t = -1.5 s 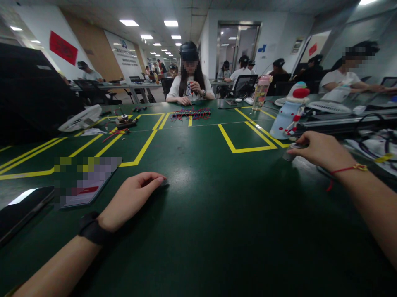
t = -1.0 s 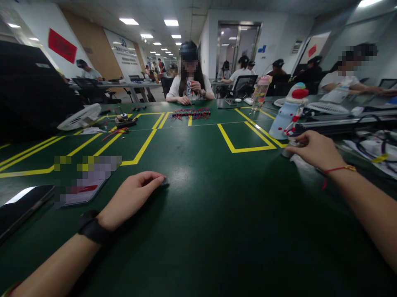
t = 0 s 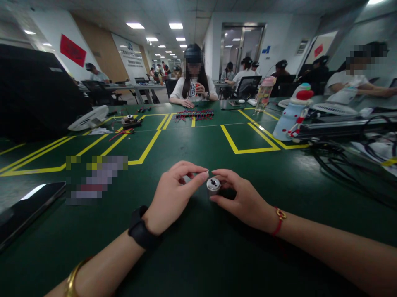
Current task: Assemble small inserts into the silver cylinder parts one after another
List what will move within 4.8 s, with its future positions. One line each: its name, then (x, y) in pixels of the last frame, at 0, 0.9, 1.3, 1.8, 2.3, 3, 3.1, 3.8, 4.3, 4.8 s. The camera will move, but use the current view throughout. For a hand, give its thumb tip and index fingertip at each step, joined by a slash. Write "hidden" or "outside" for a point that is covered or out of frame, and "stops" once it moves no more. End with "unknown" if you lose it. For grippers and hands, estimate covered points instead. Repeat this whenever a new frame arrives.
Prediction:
silver metal cylinder: (213, 186) (290, 153) (290, 153) (290, 153) (290, 153) (240, 162) (217, 182) (210, 190) (216, 186) (294, 152)
small metal ring insert: (214, 183) (209, 195) hidden hidden hidden hidden hidden hidden (209, 194) (209, 196)
left hand: (206, 175)/(208, 173) (169, 171)/(169, 172) (173, 173)/(172, 176) (173, 174)/(173, 176) (173, 173)/(172, 176) (170, 172)/(171, 174) (171, 172)/(171, 174) (205, 180)/(209, 181) (207, 193)/(209, 193) (160, 168)/(160, 169)
right hand: (215, 198)/(213, 173) (280, 150)/(292, 141) (218, 197)/(210, 198) (297, 144)/(296, 145) (291, 143)/(296, 145) (245, 165)/(242, 152) (223, 185)/(217, 170) (211, 203)/(208, 180) (217, 198)/(213, 179) (286, 152)/(297, 147)

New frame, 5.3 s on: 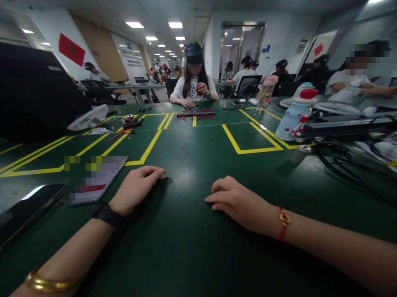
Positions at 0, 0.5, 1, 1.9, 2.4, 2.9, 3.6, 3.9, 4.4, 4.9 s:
silver metal cylinder: (300, 154) (300, 154) (300, 154) (300, 154) (300, 154) (300, 154) (295, 154) (223, 189) (216, 190) (221, 186)
left hand: (166, 171)/(166, 174) (166, 171)/(166, 175) (167, 172)/(166, 175) (166, 172)/(166, 175) (166, 172)/(166, 175) (167, 172)/(166, 175) (164, 170)/(166, 172) (161, 169)/(163, 172) (214, 183)/(218, 181) (211, 195)/(210, 191)
right hand: (216, 204)/(207, 200) (298, 140)/(299, 139) (301, 146)/(303, 146) (301, 147)/(302, 145) (302, 146)/(305, 145) (301, 148)/(307, 147) (287, 160)/(297, 147) (230, 198)/(224, 178) (217, 206)/(212, 176) (222, 197)/(219, 177)

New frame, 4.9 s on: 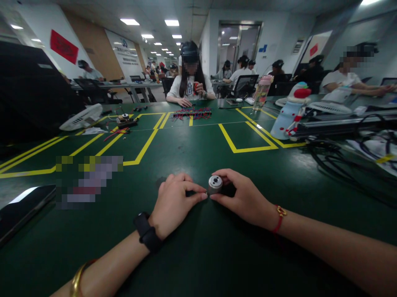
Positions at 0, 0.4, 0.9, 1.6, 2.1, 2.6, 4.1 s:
silver metal cylinder: (215, 185) (292, 149) (293, 153) (293, 153) (291, 153) (290, 153) (211, 186)
small metal ring insert: (207, 195) (206, 193) (206, 192) hidden hidden hidden (210, 180)
left hand: (207, 193)/(206, 189) (171, 176)/(171, 176) (175, 180)/(175, 183) (174, 182)/(174, 184) (173, 183)/(174, 185) (173, 184)/(174, 185) (206, 183)/(208, 179)
right hand: (217, 195)/(214, 176) (282, 152)/(291, 146) (210, 193)/(206, 186) (301, 145)/(302, 145) (299, 147)/(301, 146) (295, 149)/(298, 145) (213, 197)/(207, 175)

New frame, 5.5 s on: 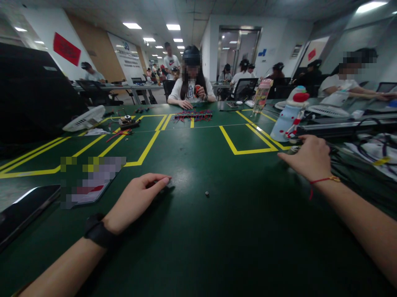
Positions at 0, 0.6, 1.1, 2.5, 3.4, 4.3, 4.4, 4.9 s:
silver metal cylinder: (290, 153) (291, 154) (291, 154) (257, 153) (215, 188) (289, 154) stops
left hand: (170, 179)/(171, 180) (173, 183)/(175, 184) (174, 183)/(175, 185) (175, 184)/(177, 186) (210, 179)/(212, 178) (170, 171)/(173, 176) (170, 172)/(174, 177) (172, 176)/(176, 181)
right hand: (278, 153)/(292, 141) (253, 158)/(251, 157) (297, 145)/(298, 146) (259, 158)/(265, 147) (216, 199)/(215, 174) (280, 154)/(289, 148) (276, 153)/(287, 143) (226, 183)/(220, 184)

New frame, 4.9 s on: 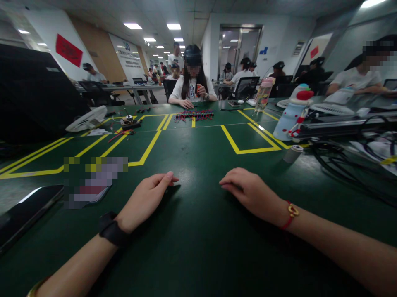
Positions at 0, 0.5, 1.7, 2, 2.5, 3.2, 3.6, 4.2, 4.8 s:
silver metal cylinder: (293, 153) (293, 153) (291, 155) (258, 154) (215, 187) (219, 186) (269, 155) (290, 155) (290, 155)
small metal ring insert: hidden hidden hidden hidden (214, 182) (213, 197) (210, 196) hidden hidden
left hand: (174, 175)/(179, 180) (174, 176)/(178, 178) (176, 180)/(180, 182) (177, 179)/(180, 181) (197, 181)/(202, 178) (210, 195)/(211, 194) (184, 176)/(184, 165) (177, 180)/(176, 174) (177, 182)/(176, 177)
right hand: (229, 183)/(223, 184) (297, 143)/(298, 145) (292, 151)/(301, 148) (261, 158)/(261, 148) (219, 199)/(216, 173) (220, 198)/(215, 178) (264, 158)/(269, 151) (213, 205)/(208, 197) (297, 145)/(301, 145)

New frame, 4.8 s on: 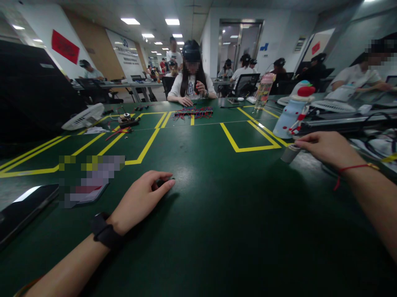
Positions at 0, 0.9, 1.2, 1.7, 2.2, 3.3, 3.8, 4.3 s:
silver metal cylinder: (290, 153) (290, 153) (290, 153) (290, 153) (253, 156) (221, 183) (232, 173) hidden
left hand: (174, 181)/(174, 176) (172, 182)/(173, 181) (172, 182)/(174, 181) (172, 183)/(173, 181) (174, 182)/(174, 180) (205, 179)/(207, 180) (209, 191)/(210, 188) (164, 175)/(167, 175)
right hand: (297, 143)/(301, 143) (294, 145)/(297, 145) (294, 143)/(299, 145) (293, 148)/(299, 147) (257, 158)/(259, 149) (221, 194)/(215, 173) (233, 177)/(232, 161) unknown

